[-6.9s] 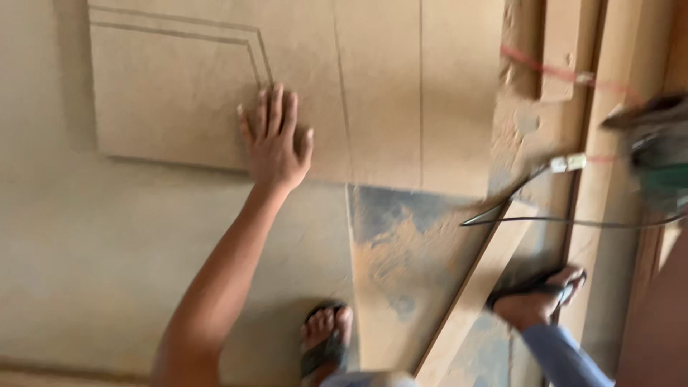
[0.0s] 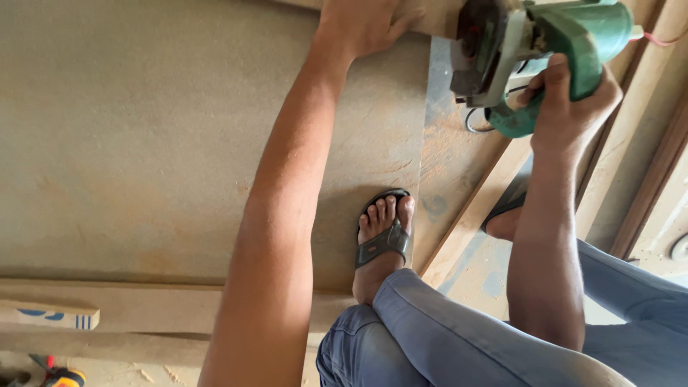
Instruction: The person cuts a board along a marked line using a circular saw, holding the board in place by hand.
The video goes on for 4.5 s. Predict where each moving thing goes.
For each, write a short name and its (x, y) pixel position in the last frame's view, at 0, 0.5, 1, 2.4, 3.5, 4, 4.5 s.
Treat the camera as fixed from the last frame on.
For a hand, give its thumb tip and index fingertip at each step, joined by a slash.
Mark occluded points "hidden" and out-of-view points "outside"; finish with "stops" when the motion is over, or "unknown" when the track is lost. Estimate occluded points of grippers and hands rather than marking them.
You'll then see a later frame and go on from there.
green circular saw: (537, 54) (530, 52) (527, 50) (526, 37) (527, 25) (528, 21) (528, 17)
right hand: (556, 58)/(549, 70) (544, 56)/(537, 66) (542, 51)/(533, 64) (542, 36)/(533, 50) (543, 23)/(532, 40) (545, 16)/(534, 36) (546, 16)/(534, 29)

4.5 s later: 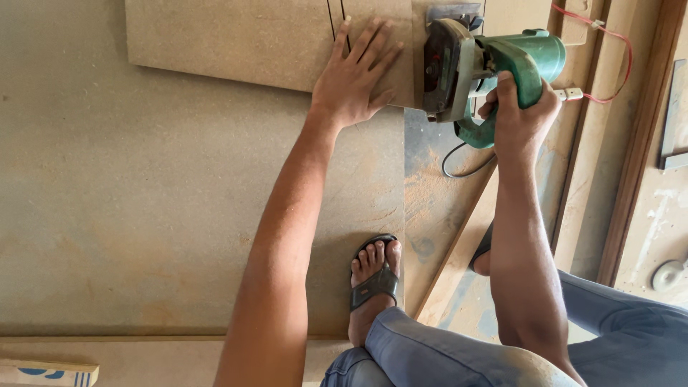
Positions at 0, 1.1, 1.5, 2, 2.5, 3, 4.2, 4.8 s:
green circular saw: (490, 73) (492, 66) (492, 60) (492, 58) (492, 53) (492, 48) (491, 43) (493, 36)
right hand: (505, 72)/(497, 82) (505, 60)/(498, 72) (507, 55)/(501, 67) (505, 52)/(499, 65) (506, 47)/(499, 60) (506, 43)/(498, 55) (508, 32)/(502, 46) (511, 30)/(504, 39)

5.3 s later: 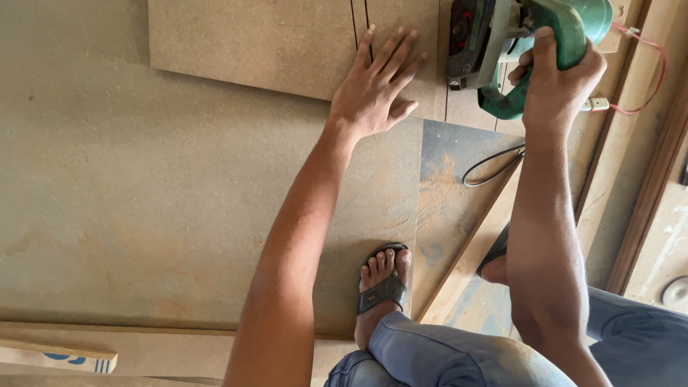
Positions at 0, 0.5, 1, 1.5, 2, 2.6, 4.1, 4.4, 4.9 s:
green circular saw: (525, 39) (525, 34) (527, 31) (531, 21) (536, 13) (536, 6) outside outside outside
right hand: (544, 31)/(534, 42) (546, 27)/(536, 39) (548, 25)/(538, 34) (551, 13)/(542, 26) (552, 7)/(540, 20) outside/(541, 13) outside outside outside

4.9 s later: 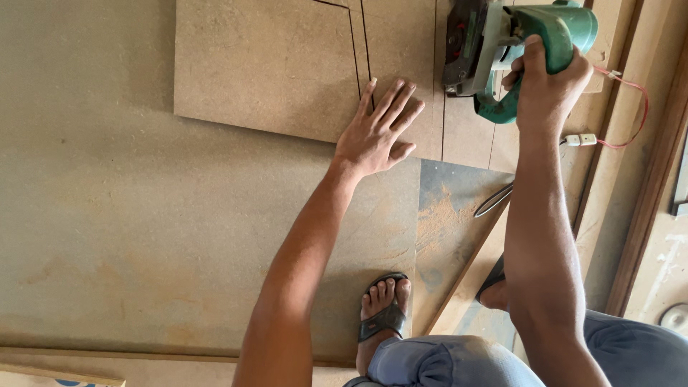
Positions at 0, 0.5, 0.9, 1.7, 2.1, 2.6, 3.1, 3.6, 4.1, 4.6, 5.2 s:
green circular saw: (516, 44) (517, 41) (518, 39) (519, 35) (520, 32) (520, 30) (519, 31) (519, 38) (533, 60) (540, 81) (544, 103)
left hand: (415, 146)/(420, 102) (415, 146)/(420, 102) (415, 147)/(420, 102) (415, 147)/(420, 103) (415, 147)/(421, 103) (415, 147)/(420, 104) (415, 149)/(420, 105) (415, 149)/(419, 105) (382, 107)/(385, 63) (382, 130)/(386, 85) (408, 77)/(401, 31)
right hand: (533, 36)/(524, 52) (534, 31)/(526, 47) (536, 29)/(527, 37) (537, 28)/(529, 31) (538, 25)/(530, 29) (538, 21)/(530, 26) (538, 23)/(530, 28) (535, 24)/(528, 29) (546, 49)/(538, 55) (545, 95)/(541, 97) (558, 120)/(552, 120)

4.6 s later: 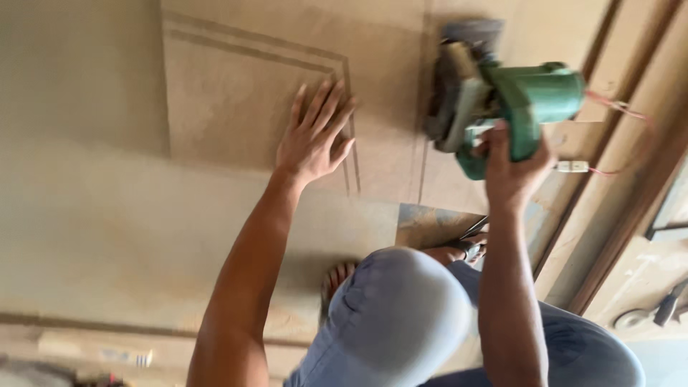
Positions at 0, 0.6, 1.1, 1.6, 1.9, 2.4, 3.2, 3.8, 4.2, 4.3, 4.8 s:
green circular saw: (499, 102) (502, 125) (499, 96) (503, 85) (502, 82) (500, 82) (501, 80) (505, 72) (506, 68) (507, 66) (506, 60)
left hand: (353, 142)/(353, 99) (374, 91)/(366, 45) (388, 67)/(382, 18) (389, 66)/(382, 18) (390, 66)/(383, 16) stops
right hand: (501, 119)/(501, 118) (514, 144)/(511, 143) (513, 111)/(512, 113) (516, 95)/(518, 101) (516, 93)/(517, 100) (511, 91)/(509, 97) (511, 88)/(508, 94) (516, 82)/(514, 85) (518, 76)/(514, 82) (518, 75)/(514, 82) (519, 67)/(517, 75)

